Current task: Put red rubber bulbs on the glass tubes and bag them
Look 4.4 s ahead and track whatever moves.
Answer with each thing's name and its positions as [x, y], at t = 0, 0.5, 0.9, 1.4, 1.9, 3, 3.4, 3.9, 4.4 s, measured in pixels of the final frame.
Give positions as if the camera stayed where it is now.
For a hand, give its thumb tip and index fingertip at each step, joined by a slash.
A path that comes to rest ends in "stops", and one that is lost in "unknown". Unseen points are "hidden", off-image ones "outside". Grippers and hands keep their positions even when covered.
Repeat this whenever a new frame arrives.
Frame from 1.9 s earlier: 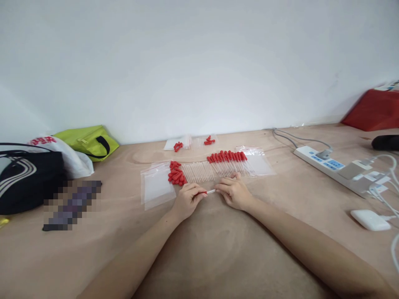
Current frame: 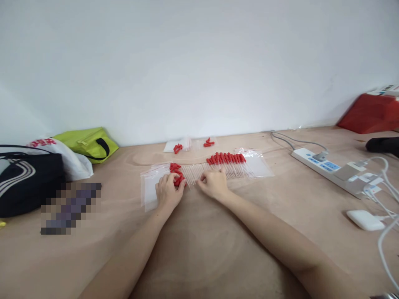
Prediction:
red rubber bulb: hidden hidden [172, 181] [183, 179] [201, 186] [201, 196] [201, 196] [210, 162] [209, 161]
glass tube: hidden [190, 184] [202, 189] [211, 186] [214, 185] [213, 194] [211, 195] [218, 172] hidden
left hand: [184, 181]/[180, 180] [182, 179]/[178, 177] [178, 178]/[177, 177] [186, 180]/[187, 178] [198, 188]/[204, 186] [207, 197]/[206, 198] [207, 196]/[206, 197] [194, 187]/[191, 182] [186, 183]/[179, 182]
right hand: [199, 179]/[204, 180] [196, 189]/[198, 192] [211, 194]/[215, 192] [217, 186]/[218, 188] [221, 187]/[213, 186] [219, 194]/[213, 196] [215, 194]/[210, 197] [221, 177]/[219, 175] [214, 166]/[215, 166]

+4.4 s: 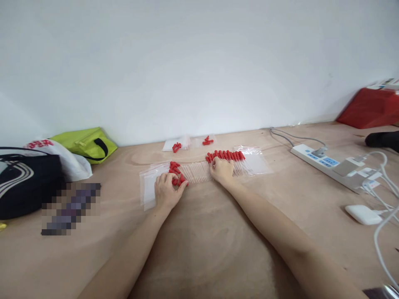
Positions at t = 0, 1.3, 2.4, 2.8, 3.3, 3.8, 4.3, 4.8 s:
red rubber bulb: hidden [173, 182] [200, 187] [201, 187] [201, 191] stops
left hand: [185, 182]/[178, 181] [180, 179]/[176, 182] [202, 188]/[202, 188] [203, 188]/[205, 187] [205, 191]/[205, 192] [206, 194]/[205, 194] [206, 194]/[205, 195] [207, 192]/[206, 192]
right hand: [213, 164]/[214, 164] [213, 170]/[215, 174] [215, 187]/[220, 186] [215, 186]/[218, 186] [214, 191]/[217, 192] [214, 189]/[217, 192] [214, 190]/[214, 194] [212, 190]/[211, 192]

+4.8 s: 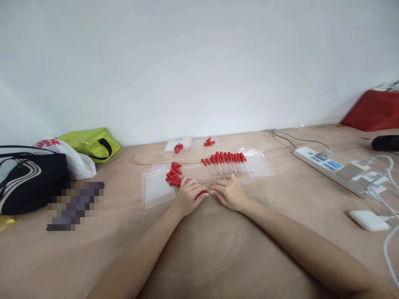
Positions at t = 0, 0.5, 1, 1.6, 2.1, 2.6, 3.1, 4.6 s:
red rubber bulb: [203, 192] [202, 182] [208, 160] hidden hidden hidden hidden hidden
red rubber bulb: hidden hidden hidden [177, 182] [203, 190] [204, 190] [204, 194] [209, 159]
glass tube: hidden hidden hidden hidden [215, 182] [215, 188] [214, 192] [214, 169]
left hand: [207, 193]/[206, 193] [203, 190]/[203, 182] [185, 183]/[181, 182] [182, 178]/[180, 181] [205, 192]/[206, 190] [205, 190]/[207, 192] [208, 193]/[207, 195] [185, 182]/[183, 181]
right hand: [212, 191]/[212, 193] [216, 186]/[215, 188] [213, 166]/[214, 166] [207, 170]/[210, 172] [222, 182]/[219, 183] [224, 189]/[218, 189] [222, 190]/[216, 191] [218, 162]/[218, 162]

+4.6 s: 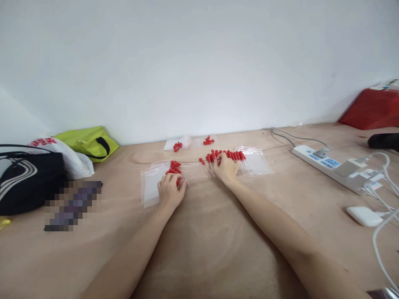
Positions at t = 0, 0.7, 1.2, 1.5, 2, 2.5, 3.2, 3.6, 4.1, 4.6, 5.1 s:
red rubber bulb: hidden hidden [179, 177] [200, 185] [203, 188] [206, 192] [204, 197] [203, 198] [206, 195] [201, 190] [204, 159]
glass tube: hidden hidden hidden [216, 178] [214, 187] [215, 190] [214, 195] [213, 197] [212, 195] [212, 189] [211, 167]
left hand: [185, 181]/[182, 180] [181, 180]/[176, 179] [181, 179]/[178, 180] [199, 185]/[198, 183] [205, 189]/[206, 189] [208, 193]/[208, 194] [209, 197]/[207, 199] [209, 197]/[207, 199] [210, 195]/[206, 196] [207, 191]/[205, 192] [176, 173]/[173, 168]
right hand: [217, 161]/[218, 161] [206, 170]/[209, 171] [210, 170]/[212, 171] [228, 183]/[218, 177] [226, 188]/[217, 187] [223, 189]/[215, 189] [222, 193]/[218, 195] [217, 195]/[217, 199] [214, 193]/[215, 197] [217, 190]/[215, 191] [212, 166]/[213, 169]

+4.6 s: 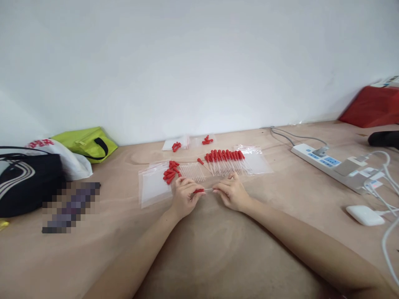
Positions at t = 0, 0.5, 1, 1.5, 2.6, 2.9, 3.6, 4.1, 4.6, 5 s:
red rubber bulb: [199, 190] [202, 160] hidden hidden hidden hidden hidden hidden hidden hidden
glass tube: [210, 189] [210, 167] hidden hidden hidden hidden hidden hidden hidden hidden
red rubber bulb: hidden hidden hidden [173, 177] [199, 187] [200, 189] [203, 193] [203, 195] [200, 191] [202, 190]
glass tube: hidden hidden hidden hidden [212, 184] [211, 187] [212, 191] [211, 194] [212, 190] [213, 191]
left hand: [205, 191]/[203, 193] [175, 174]/[171, 169] [178, 176]/[174, 177] [180, 177]/[176, 179] [201, 188]/[202, 188] [202, 188]/[203, 189] [204, 194]/[206, 195] [204, 195]/[205, 196] [205, 193]/[204, 191] [201, 191]/[201, 184]
right hand: [215, 190]/[214, 192] [210, 167]/[211, 169] [207, 168]/[212, 171] [201, 172]/[205, 174] [225, 187]/[216, 186] [220, 188]/[215, 189] [218, 188]/[219, 192] [216, 193]/[218, 197] [214, 189]/[215, 194] [216, 191]/[216, 192]

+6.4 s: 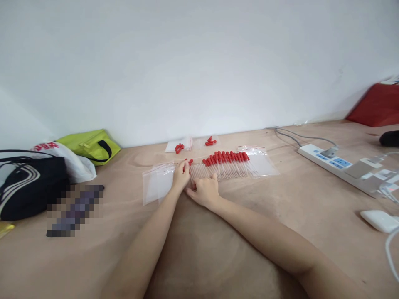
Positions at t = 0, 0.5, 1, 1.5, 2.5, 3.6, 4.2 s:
red rubber bulb: hidden hidden [184, 160] [198, 190] [202, 191] [202, 196] [202, 195]
glass tube: hidden [195, 183] [208, 187] [209, 186] [214, 188] [213, 193] [211, 194]
clear zip bag: [165, 179] [162, 180] [163, 181] [172, 183] stops
left hand: [186, 163]/[190, 162] [193, 162]/[190, 162] [191, 157]/[189, 157] [202, 193]/[204, 189] [204, 194]/[206, 189] [207, 196]/[209, 197] [207, 196]/[209, 194]
right hand: [187, 188]/[195, 189] [196, 185]/[202, 186] [214, 191]/[219, 189] [213, 186]/[215, 188] [220, 189]/[216, 190] [219, 193]/[215, 195] [215, 195]/[214, 197]

